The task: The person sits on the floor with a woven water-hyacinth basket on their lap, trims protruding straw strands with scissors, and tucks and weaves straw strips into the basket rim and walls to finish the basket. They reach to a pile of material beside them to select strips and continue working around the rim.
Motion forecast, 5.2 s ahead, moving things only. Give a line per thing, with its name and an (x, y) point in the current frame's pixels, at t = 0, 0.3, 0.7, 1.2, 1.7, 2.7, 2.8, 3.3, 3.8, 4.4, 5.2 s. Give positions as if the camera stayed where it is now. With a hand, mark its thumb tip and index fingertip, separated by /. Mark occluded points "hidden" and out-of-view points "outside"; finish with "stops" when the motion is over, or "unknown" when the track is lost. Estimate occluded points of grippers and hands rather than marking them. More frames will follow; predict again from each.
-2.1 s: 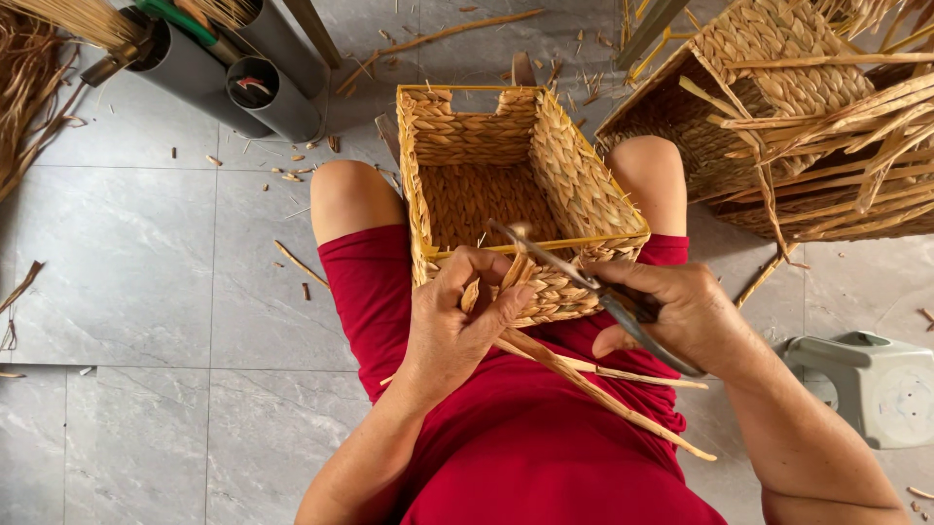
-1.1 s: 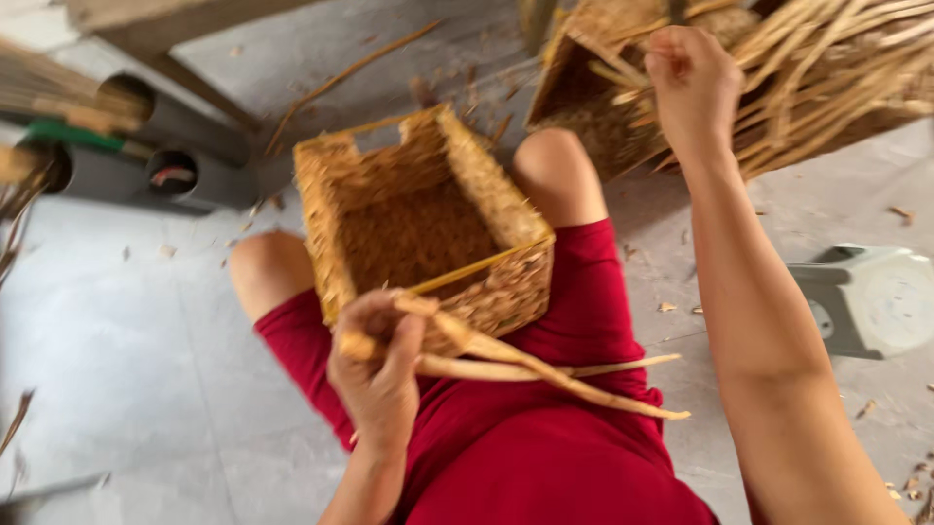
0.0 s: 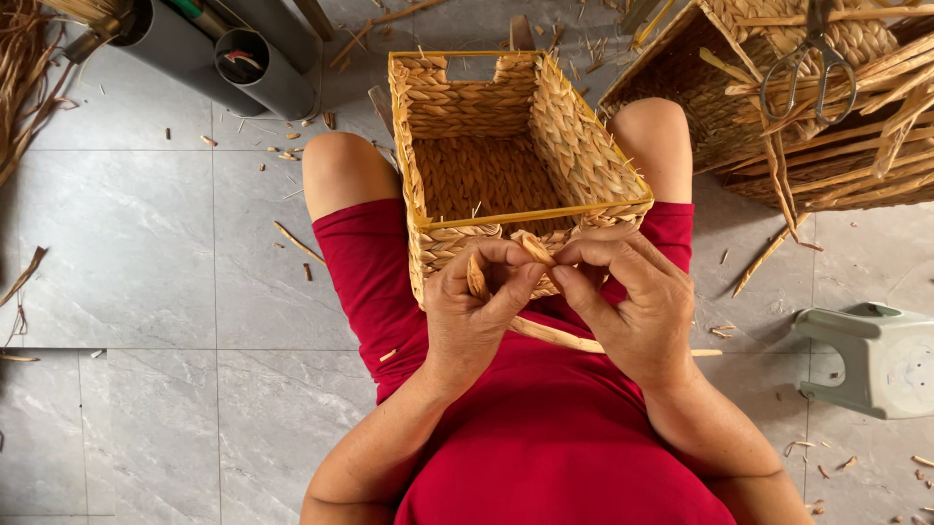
bunch of dried straw strips: (522, 306) (528, 306) (537, 302) (531, 300) (464, 283) (397, 325) (487, 301) (462, 234) (227, 201) (459, 309) (482, 310)
left hand: (537, 270)/(528, 260) (542, 269)/(535, 262) (539, 272)/(524, 273) (532, 263)/(528, 254) (405, 253)/(410, 258) (249, 249)/(287, 223) (421, 231)/(452, 196) (425, 169)/(459, 151) (62, 268)/(72, 223) (493, 265)/(481, 235) (527, 268)/(518, 248)
right hand: (559, 265)/(570, 252) (560, 266)/(568, 251) (558, 254)/(566, 245) (547, 269)/(554, 243) (739, 162)/(714, 163) (914, 248)/(899, 218) (689, 216)/(676, 194) (506, 289)/(511, 255) (587, 305)/(593, 281) (538, 301)/(541, 273) (548, 258)/(544, 239)

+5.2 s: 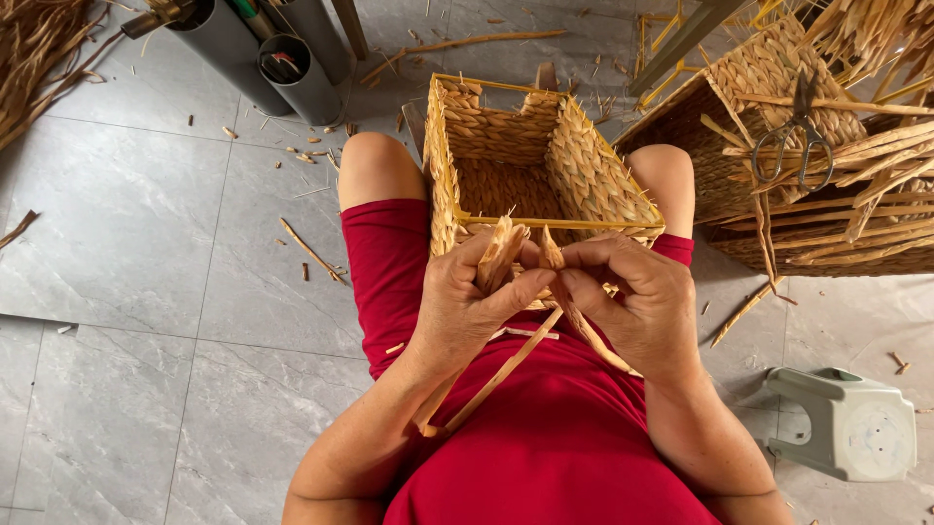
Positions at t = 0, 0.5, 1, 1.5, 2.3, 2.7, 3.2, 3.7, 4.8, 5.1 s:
metal scissors: (797, 125) (797, 125) (797, 125) (797, 125) (797, 125) (797, 125) (769, 132) (715, 210) (577, 218) (583, 230)
bunch of dried straw strips: (499, 314) (498, 322) (219, 325) (175, 365) (522, 288) (390, 281) (403, 282) (415, 283) (450, 303) (444, 293)
left hand: (548, 278)/(540, 259) (548, 284)/(531, 285) (4, 280)/(33, 312) (41, 267)/(97, 268) (566, 268)/(570, 271) (403, 264)/(423, 270) (167, 199)/(177, 181) (438, 282)/(439, 270) (475, 295)/(478, 295) (466, 280)/(470, 277)
right hand: (566, 272)/(565, 254) (576, 250)/(582, 240) outside (914, 252)/(895, 238) (574, 210)/(546, 208) (749, 130)/(728, 129) (751, 160)/(794, 127) (686, 249)/(711, 207) (536, 249)/(575, 198) (529, 285)/(579, 199)

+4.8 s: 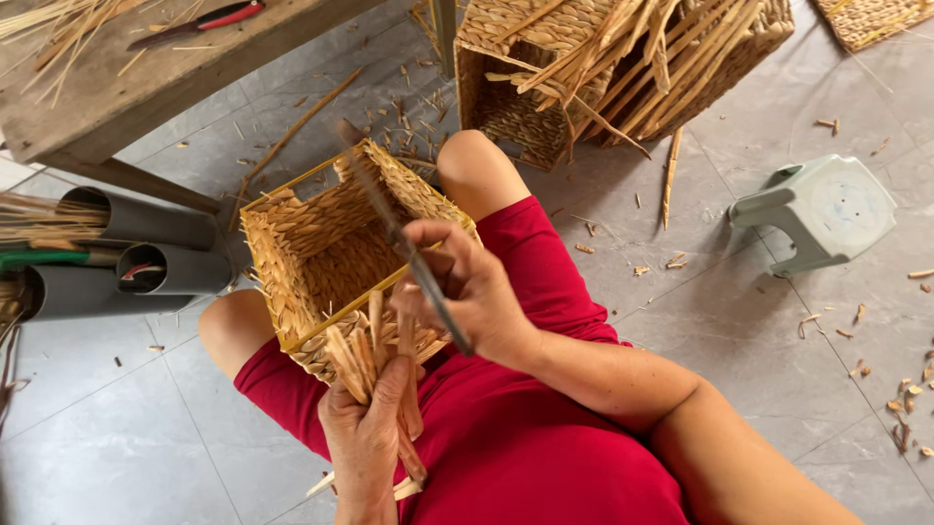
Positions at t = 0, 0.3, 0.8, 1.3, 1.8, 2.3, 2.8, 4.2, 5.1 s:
metal scissors: (412, 255) (417, 265) (432, 263) (446, 265) (433, 311) (440, 316) (460, 298) (462, 317) (472, 267)
bunch of dried straw strips: (379, 386) (368, 382) (397, 363) (392, 352) (381, 347) (387, 344) (394, 339) (396, 338) (410, 336)
left hand: (396, 364)/(401, 360) (379, 358)/(383, 351) (414, 349)/(419, 343) (402, 327)/(404, 318) (393, 323)/(393, 314) (398, 321)/(399, 313) (409, 322)/(407, 309) (418, 323)/(410, 306) (425, 318)/(433, 291)
right hand: (398, 305)/(401, 238) (402, 345)/(403, 239) (419, 303)/(421, 234) (439, 328)/(430, 241) (448, 381)/(432, 286) (451, 383)/(445, 290) (463, 356)/(449, 290) (481, 379)/(451, 303) (454, 341)/(445, 283)

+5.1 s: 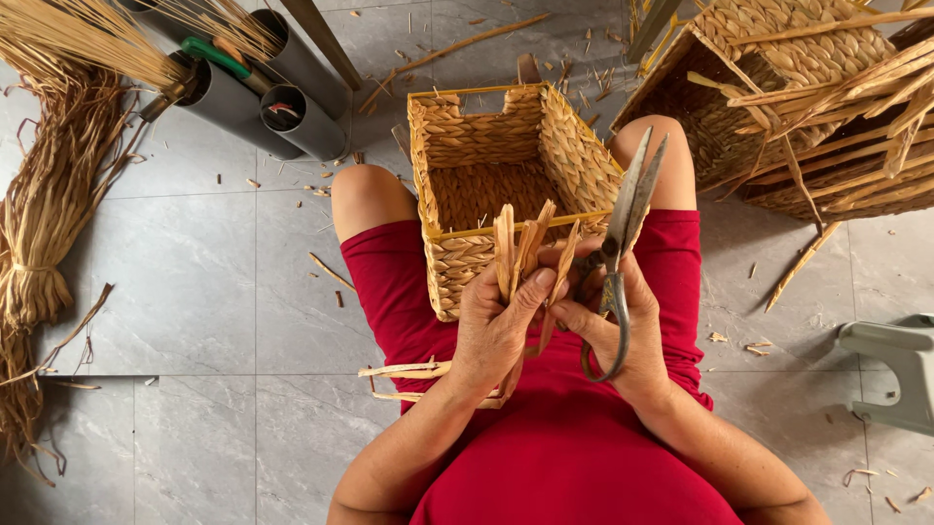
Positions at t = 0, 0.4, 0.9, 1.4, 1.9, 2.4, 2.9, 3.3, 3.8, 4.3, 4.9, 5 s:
metal scissors: (613, 251) (600, 256) (653, 196) (712, 169) (623, 207) (662, 170) (573, 251) (552, 256) (556, 271) (587, 244) (571, 280) (571, 280)
bunch of dried straw strips: (518, 284) (527, 278) (530, 302) (396, 293) (498, 280) (498, 296) (480, 263) (484, 263) (487, 262) (495, 276) (494, 266) (495, 265)
left hand: (545, 275)/(560, 254) (552, 279)/(549, 240) (543, 283)/(571, 282) (418, 245)/(433, 241) (538, 275)/(537, 260) (530, 300)/(529, 285) (514, 248)/(513, 242) (513, 246)/(516, 239) (520, 254)/(522, 248) (517, 260)/(544, 247) (531, 261)/(527, 248) (533, 262)/(531, 247)
right hand: (555, 309)/(575, 253) (554, 303)/(574, 252) (583, 260)/(610, 201) (629, 219)/(661, 171) (554, 263)/(589, 201) (577, 224)/(618, 178) (539, 309)/(566, 224) (518, 322)/(554, 238) (529, 316)/(555, 247) (560, 306)/(557, 256) (558, 327)/(545, 254) (558, 328)/(545, 256)

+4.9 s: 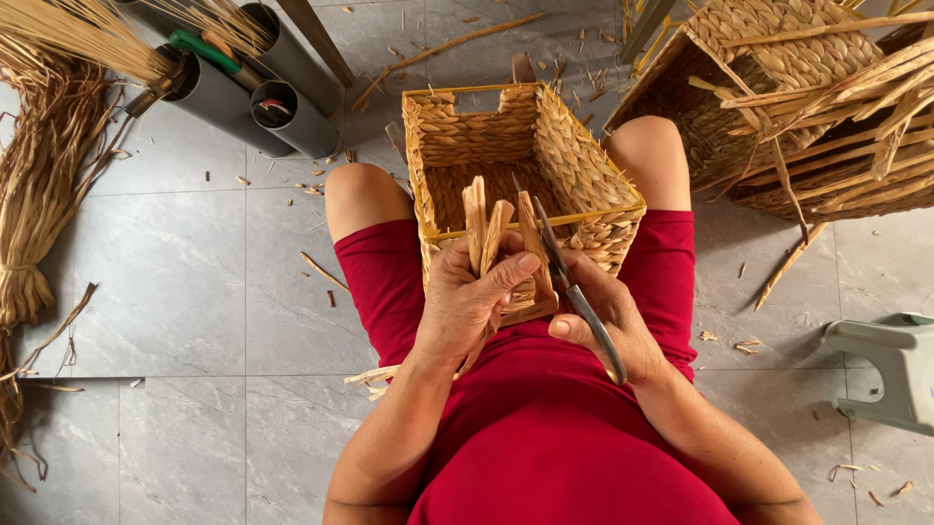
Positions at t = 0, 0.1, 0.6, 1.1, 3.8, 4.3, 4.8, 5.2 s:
metal scissors: (566, 280) (566, 280) (563, 282) (634, 256) (561, 196) (538, 189) (525, 230) (553, 268)
bunch of dried straw strips: (489, 265) (490, 265) (491, 264) (500, 264) hidden hidden hidden (453, 272)
right hand: (553, 327)/(539, 254) (553, 328)/(540, 256) (553, 327)/(542, 275) (570, 284)/(600, 244) (526, 237)/(545, 204) (516, 249)/(544, 190) (511, 301)/(538, 216) (527, 340)/(559, 248)

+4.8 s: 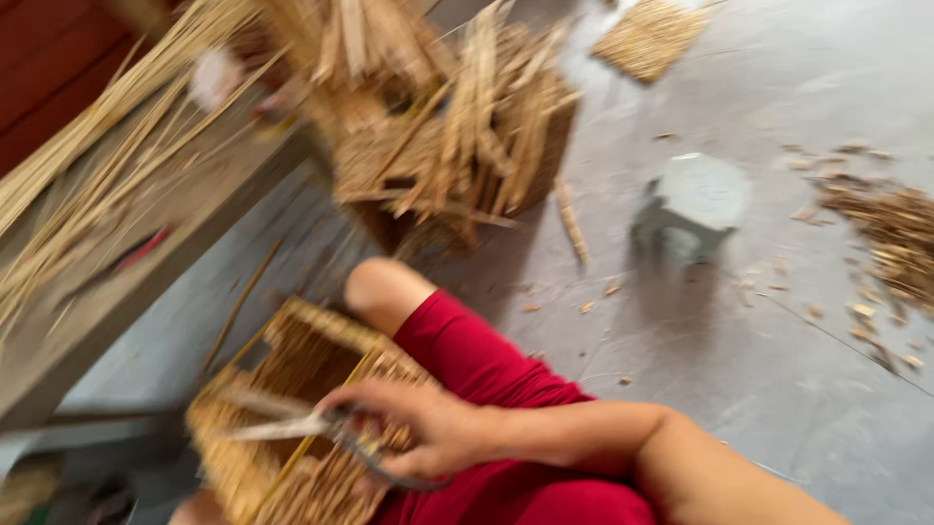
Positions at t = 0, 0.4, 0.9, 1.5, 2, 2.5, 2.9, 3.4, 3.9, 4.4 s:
metal scissors: (328, 424) (380, 422) (383, 429) (396, 410) (403, 404) (401, 410) (400, 422) (414, 412) (399, 423) (350, 413)
bunch of dried straw strips: hidden (313, 506) (329, 490) (337, 484) (347, 480) (327, 483) (337, 475) (342, 471) (354, 466) (337, 423)
left hand: (261, 491)/(249, 487) (325, 472)/(319, 462) (345, 456)/(343, 447) (352, 452)/(354, 439) (343, 454)/(350, 423) (346, 449)/(341, 438) (357, 437)/(351, 427) (360, 433)/(353, 429) (372, 441)/(348, 423) (376, 455)/(331, 425)
right hand: (370, 480)/(329, 405) (412, 491)/(370, 404) (416, 500)/(371, 407) (422, 467)/(382, 402) (436, 452)/(393, 408) (423, 464)/(385, 408) (426, 477)/(384, 416) (432, 454)/(400, 407) (387, 472)/(368, 417) (357, 459)/(343, 399)

